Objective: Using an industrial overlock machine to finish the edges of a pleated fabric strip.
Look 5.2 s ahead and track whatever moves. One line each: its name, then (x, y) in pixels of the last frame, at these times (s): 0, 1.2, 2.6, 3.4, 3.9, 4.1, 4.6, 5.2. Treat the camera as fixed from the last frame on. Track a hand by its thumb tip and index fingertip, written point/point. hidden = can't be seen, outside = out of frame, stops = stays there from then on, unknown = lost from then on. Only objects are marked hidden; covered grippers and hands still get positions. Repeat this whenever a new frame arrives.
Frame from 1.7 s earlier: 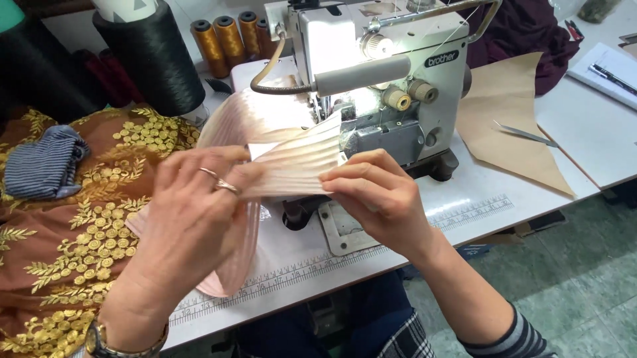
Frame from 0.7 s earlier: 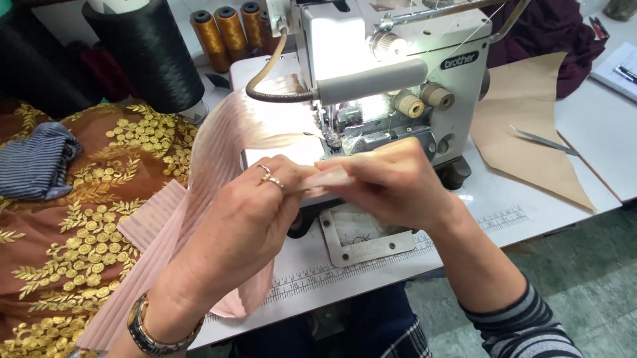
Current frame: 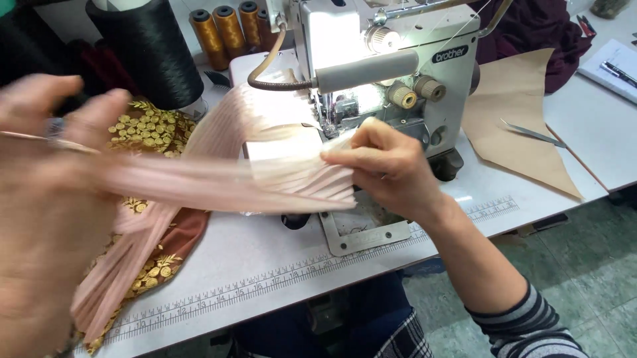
pink pleated fabric strip: (279, 179) (342, 169) (341, 167) (341, 167) (342, 169) (342, 170) (342, 164) (343, 170)
left hand: (134, 185)/(118, 104) (316, 183)/(334, 144) (312, 181)/(331, 138) (313, 175)/(330, 136) (321, 168)/(333, 139) (321, 168)/(332, 139) (322, 163)/(331, 136) (324, 168)/(334, 144)
right hand: (347, 157)/(328, 154) (362, 162)/(338, 145) (359, 160)/(337, 144) (360, 160)/(338, 142) (372, 162)/(343, 148) (370, 163)/(343, 147) (372, 160)/(346, 140) (369, 167)/(341, 148)

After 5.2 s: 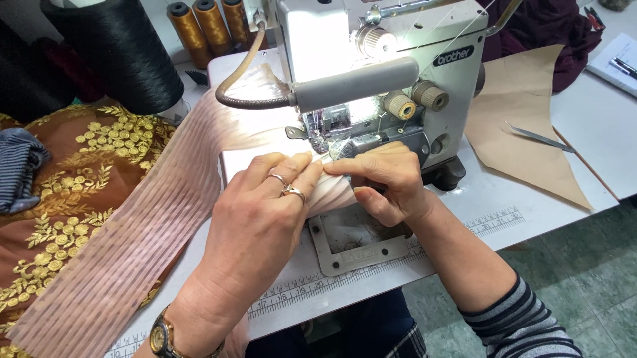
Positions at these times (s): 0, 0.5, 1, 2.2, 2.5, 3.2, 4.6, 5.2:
pink pleated fabric strip: (328, 193) (328, 194) (325, 189) (324, 193) (327, 193) (334, 191) (331, 184) (326, 180)
left hand: (308, 190)/(318, 163) (308, 190)/(319, 164) (306, 185)/(316, 158) (313, 199)/(318, 183) (315, 201)/(320, 183) (310, 200)/(324, 160) (310, 198)/(321, 158) (307, 188)/(316, 154)
right hand: (358, 191)/(327, 166) (359, 192)/(328, 167) (356, 189)/(328, 161) (371, 177)/(336, 162) (370, 179)/(336, 163) (373, 189)/(336, 167) (368, 186)/(335, 167) (362, 185)/(334, 163)

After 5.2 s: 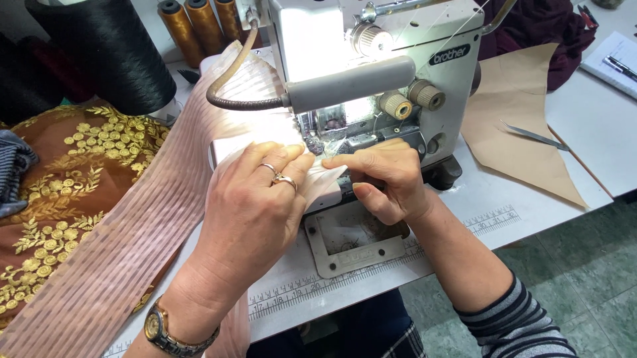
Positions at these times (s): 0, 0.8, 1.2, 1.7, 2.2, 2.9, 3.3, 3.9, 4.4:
pink pleated fabric strip: (320, 181) (321, 187) (262, 138) (249, 136) (247, 141) (241, 138) (240, 143) (235, 142) (234, 143)
left hand: (301, 190)/(310, 154) (297, 188)/(317, 169) (296, 181)/(314, 164) (292, 180)/(312, 159) (291, 186)/(317, 170) (294, 177)/(314, 163) (298, 193)/(317, 167) (295, 181)/(310, 160) (295, 184)/(313, 164)

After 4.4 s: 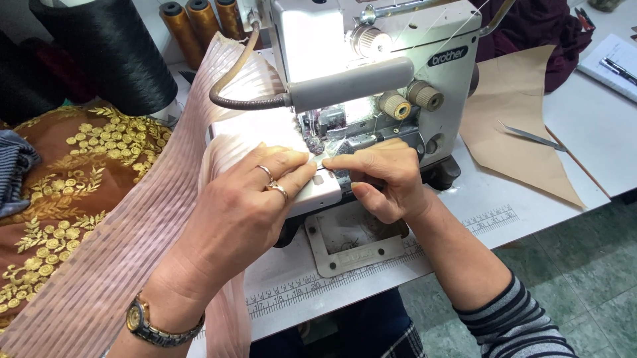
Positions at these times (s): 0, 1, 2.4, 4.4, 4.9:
pink pleated fabric strip: (237, 141) (234, 138) (228, 133) (203, 310) (203, 310)
left hand: (296, 182)/(314, 163) (291, 180)/(310, 157) (286, 172)/(305, 148) (222, 225)/(225, 211) outside

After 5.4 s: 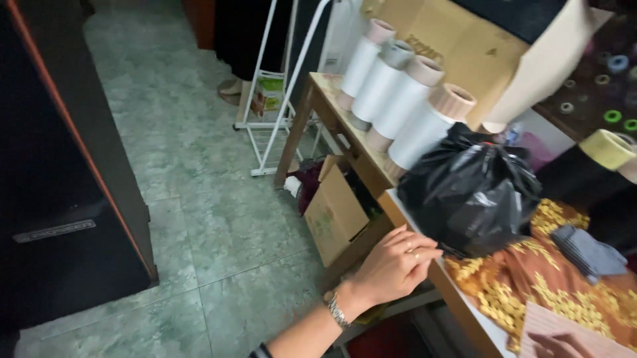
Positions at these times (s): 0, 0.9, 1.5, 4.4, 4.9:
left hand: (428, 258)/(440, 254) (397, 291)/(410, 290) outside unknown
right hand: (596, 354)/(585, 328) (468, 305)/(483, 258) outside unknown

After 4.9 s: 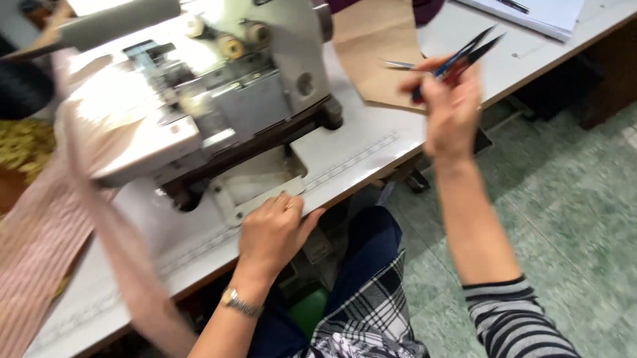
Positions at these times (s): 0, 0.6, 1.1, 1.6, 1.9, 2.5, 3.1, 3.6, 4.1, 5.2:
pink pleated fabric strip: (105, 214) (105, 214) (105, 214) (105, 214) (94, 120) (104, 114) (104, 111) (100, 110) (92, 110) (129, 204)
thread snips: (456, 62) (304, 123) (309, 151) (244, 112) (234, 117) (227, 131) (231, 129) (231, 126) (228, 123) (179, 107)
left hand: (322, 211)/(293, 222) (319, 216)/(298, 211) (323, 221)/(302, 219) (129, 205)/(125, 192) (118, 159)/(110, 128) (148, 125)/(140, 99) (147, 123)/(141, 100) (144, 119)/(138, 95) (142, 118)/(137, 94) (113, 82)/(110, 70)
right hand: (424, 81)/(428, 66) (293, 116)/(290, 129) (281, 133)/(310, 161) (215, 106)/(226, 108) (200, 102)/(212, 111) (185, 113)/(206, 119) (191, 105)/(211, 114) (190, 103)/(210, 114) (189, 103)/(208, 114) (188, 118)/(183, 97)

